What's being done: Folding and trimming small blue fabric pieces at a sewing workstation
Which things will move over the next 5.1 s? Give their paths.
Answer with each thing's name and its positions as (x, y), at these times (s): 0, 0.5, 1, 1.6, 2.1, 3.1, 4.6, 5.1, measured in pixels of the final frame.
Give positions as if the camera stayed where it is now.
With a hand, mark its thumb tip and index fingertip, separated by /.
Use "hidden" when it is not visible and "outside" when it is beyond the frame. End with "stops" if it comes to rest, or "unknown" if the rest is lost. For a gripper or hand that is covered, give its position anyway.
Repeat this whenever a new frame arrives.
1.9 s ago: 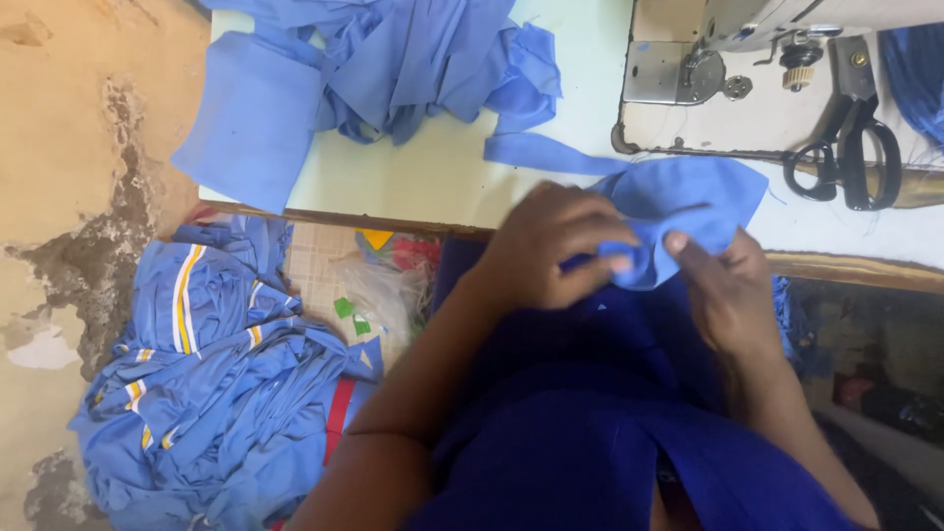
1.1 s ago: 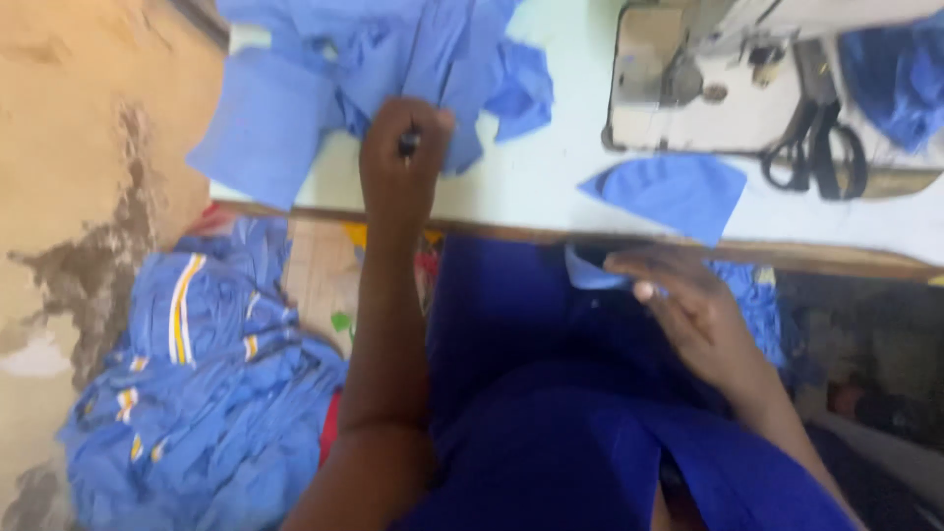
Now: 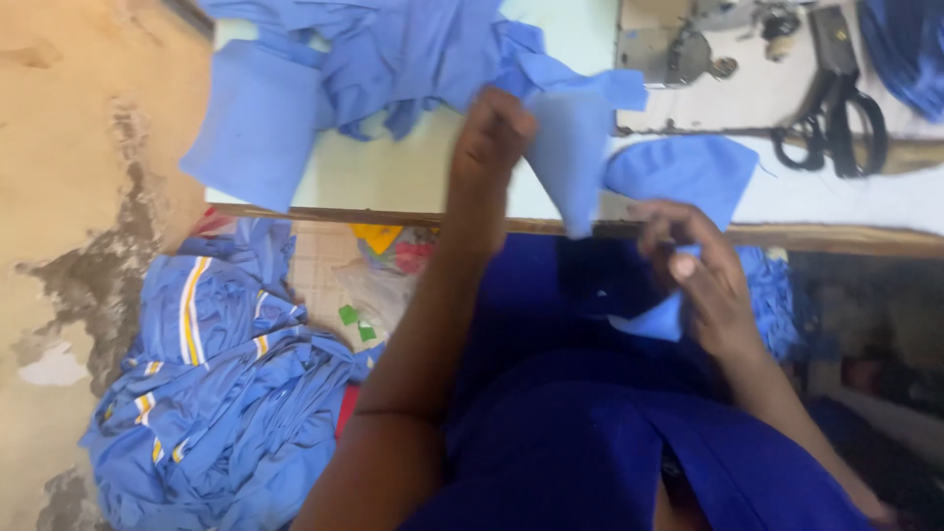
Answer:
small curved blue fabric piece: (656, 317) (689, 330) (766, 232) (741, 227) (759, 257) (667, 164) hidden hidden
small curved blue fabric piece: (568, 148) (629, 248) (687, 178) (673, 170) (688, 170) hidden hidden hidden
small curved blue fabric piece: hidden hidden hidden hidden hidden hidden (699, 290) (660, 303)
long blue fabric strip: (597, 86) (597, 86) (597, 86) (597, 86) (597, 86) (597, 86) (487, 94) (477, 152)
left hand: (527, 121)/(519, 133) (607, 222)/(611, 164) (623, 163)/(633, 150) (609, 156)/(605, 156) (645, 172)/(623, 160) (598, 90)/(577, 52) (437, 20)/(458, 26) (404, 33)/(404, 58)
right hand: (679, 256)/(637, 209) (659, 265)/(654, 263) (741, 161)/(763, 161) (715, 143)/(736, 140) (752, 211)/(765, 199) (704, 130)/(730, 112) (731, 266)/(702, 270) (657, 267)/(662, 284)

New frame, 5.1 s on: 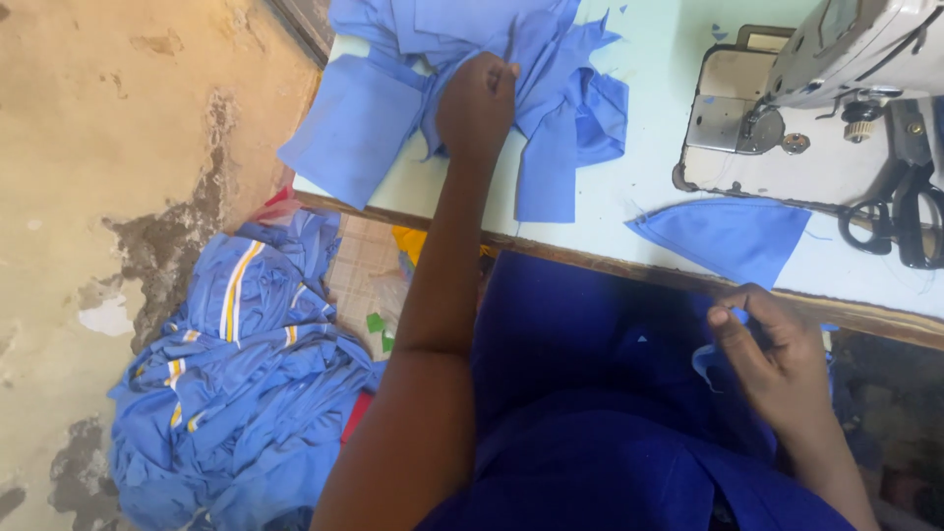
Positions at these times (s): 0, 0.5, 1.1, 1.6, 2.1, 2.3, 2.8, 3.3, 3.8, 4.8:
small curved blue fabric piece: (715, 347) (715, 338) (689, 373) (737, 349) (779, 328) (787, 311) (755, 314) (732, 299) (742, 237) (734, 225)
small curved blue fabric piece: hidden (568, 107) (661, 300) (707, 317) (735, 252) (728, 232) (731, 222) (731, 222) hidden hidden
left hand: (508, 68)/(502, 90) (530, 78)/(535, 114) (621, 235)/(653, 196) (719, 310)/(705, 296) (683, 218)/(685, 212) (677, 207)/(667, 202) (763, 284)/(752, 305) (741, 287)/(733, 283) (684, 220)/(677, 220) (660, 258)/(685, 242)
right hand: (717, 311)/(718, 329) (712, 286)/(717, 278) (658, 323)/(663, 314) (711, 323)/(716, 314) (791, 249)/(790, 258) (776, 220)/(805, 240) (789, 255)/(785, 269) (777, 283)/(752, 287) (819, 214)/(821, 222) (666, 271)/(684, 257)

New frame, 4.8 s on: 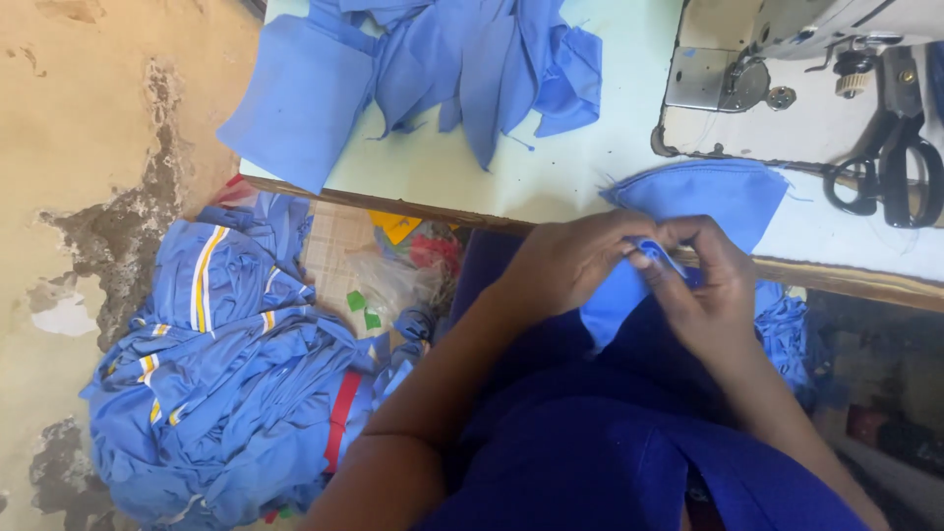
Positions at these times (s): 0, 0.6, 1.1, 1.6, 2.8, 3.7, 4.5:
small curved blue fabric piece: (619, 295) (652, 262) (767, 288) (688, 291) (723, 344) (749, 295) (694, 276)
left hand: (631, 244)/(657, 225) (658, 272)/(676, 231) (537, 120)/(498, 97) (505, 93)/(511, 91) outside/(479, 8) (646, 178)/(641, 173) (686, 246)/(677, 262)
right hand: (638, 255)/(657, 239) (664, 246)/(661, 249) (817, 231)/(825, 258) (752, 301)/(742, 295) (761, 302)/(738, 317) (748, 199)/(775, 210) (734, 250)/(747, 247)

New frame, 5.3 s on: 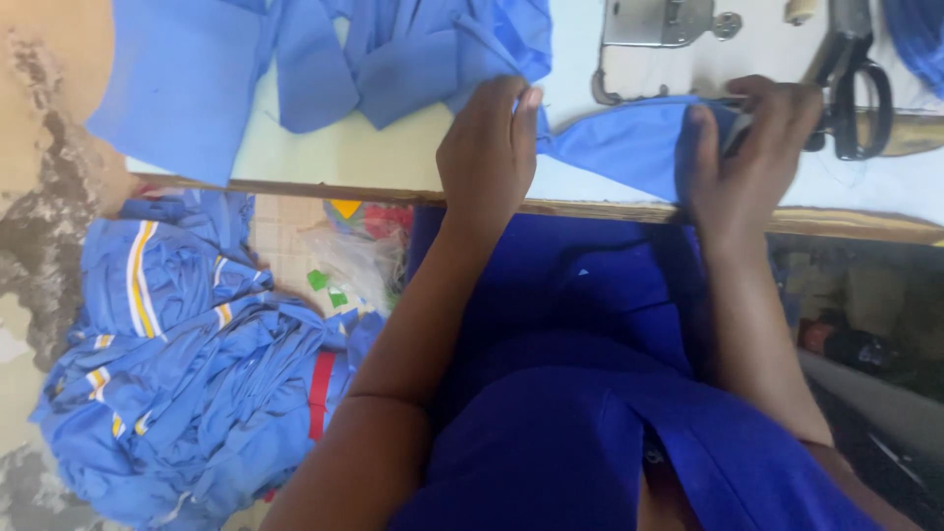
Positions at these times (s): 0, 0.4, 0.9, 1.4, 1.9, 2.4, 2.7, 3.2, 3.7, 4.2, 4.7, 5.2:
small curved blue fabric piece: (487, 59) (424, 71) (597, 261) (645, 275) (686, 250) (716, 224) (729, 212) (706, 208) (648, 223) (635, 133) (639, 153) (639, 153)
small curved blue fabric piece: hidden hidden hidden hidden (589, 224) (622, 233) (643, 151) (645, 128) (645, 128) hidden hidden hidden
small curved blue fabric piece: hidden hidden hidden hidden hidden hidden hidden hidden hidden hidden (565, 129) (550, 251)
left hand: (539, 96)/(526, 103) (480, 97)/(464, 120) (567, 220)/(566, 217) (511, 15)/(500, 17) (601, 190)/(612, 185) (579, 205)/(580, 199) (574, 134)/(564, 130) (680, 221)/(677, 195) (588, 220)/(587, 222) (561, 72)/(562, 54) (580, 124)/(549, 133) (568, 209)/(550, 184)
right hand: (703, 107)/(732, 90) (722, 158)/(756, 131) (646, 228)/(663, 242) (725, 293)/(713, 313) (623, 260)/(668, 172) (695, 230)/(694, 225) (714, 120)/(737, 124) (693, 188)/(699, 183) (731, 176)/(724, 173) (719, 91)/(747, 74) (601, 187)/(632, 102) (568, 251)/(578, 211)

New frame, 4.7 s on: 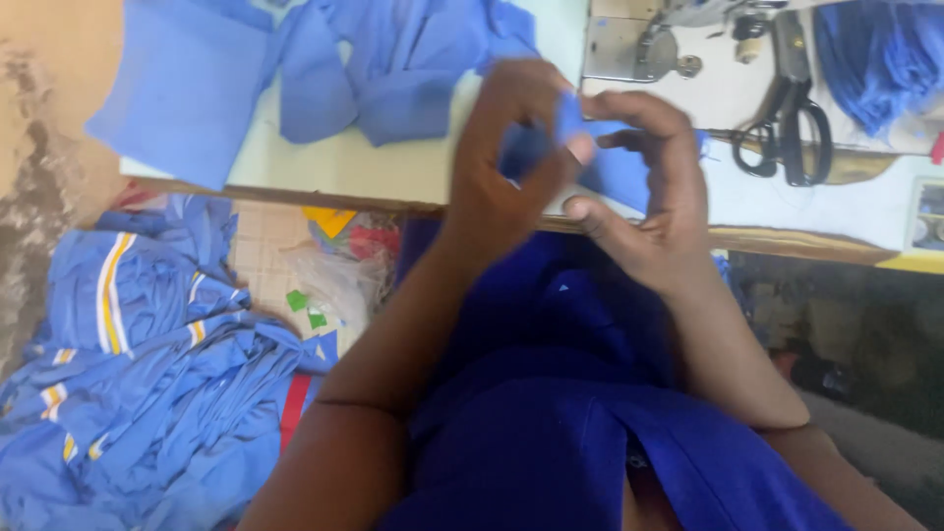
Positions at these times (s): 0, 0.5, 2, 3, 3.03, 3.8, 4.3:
small curved blue fabric piece: (558, 130) (544, 249) (690, 310) (671, 229) (672, 229) (613, 231) (608, 157)
small curved blue fabric piece: (314, 86) (314, 86) (426, 147) (610, 156) (611, 155) (625, 152) hidden
left hand: (571, 125)/(544, 133) (557, 209)/(541, 186) (430, 139)/(440, 155) (555, 120)/(542, 123) (553, 122)/(539, 127) (579, 213)/(583, 215) (554, 124)/(551, 117)
right hand: (588, 186)/(614, 113) (555, 255)/(565, 218) (733, 285)/(713, 260) (675, 127)/(695, 152) (675, 129)/(695, 150) (666, 204)/(663, 202) (655, 122)/(674, 110)

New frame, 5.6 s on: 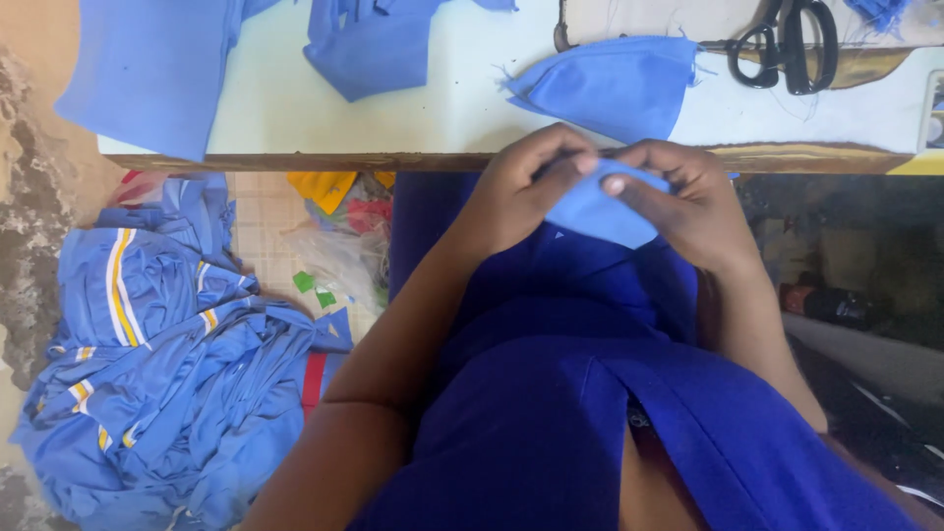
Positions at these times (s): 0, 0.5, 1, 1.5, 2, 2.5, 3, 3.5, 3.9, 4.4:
black-handled scissors: (785, 32) (785, 32) (785, 32) (785, 32) (785, 32) (785, 32) (785, 32) (774, 18) (728, 275) (687, 251)
stack of curved blue fabric pieces: (617, 87) (617, 87) (617, 87) (617, 87) (617, 87) (617, 87) (586, 153) (583, 156) (594, 153) (594, 152)
small curved blue fabric piece: (608, 207) (603, 84) (615, 72) (615, 72) (615, 72) hidden hidden hidden hidden hidden
small curved blue fabric piece: hidden outside outside (594, 183) (607, 137) (613, 61) hidden hidden hidden hidden
left hand: (588, 159)/(600, 159) (545, 61)/(540, 64) outside (600, 144)/(599, 148) (550, 110)/(536, 126) (564, 54)/(533, 23) (578, 199)/(552, 189) (628, 159)/(610, 164) (623, 150)/(608, 159) (617, 163)/(603, 175)
right hand: (609, 183)/(607, 177) (652, 48)/(666, 47) (691, 38)/(704, 26) (589, 192)/(578, 156) (664, 123)/(672, 125) (672, 19)/(699, 5) (620, 123)/(584, 129) (754, 84)/(797, 41) (734, 312)/(718, 320) (673, 320)/(686, 270)

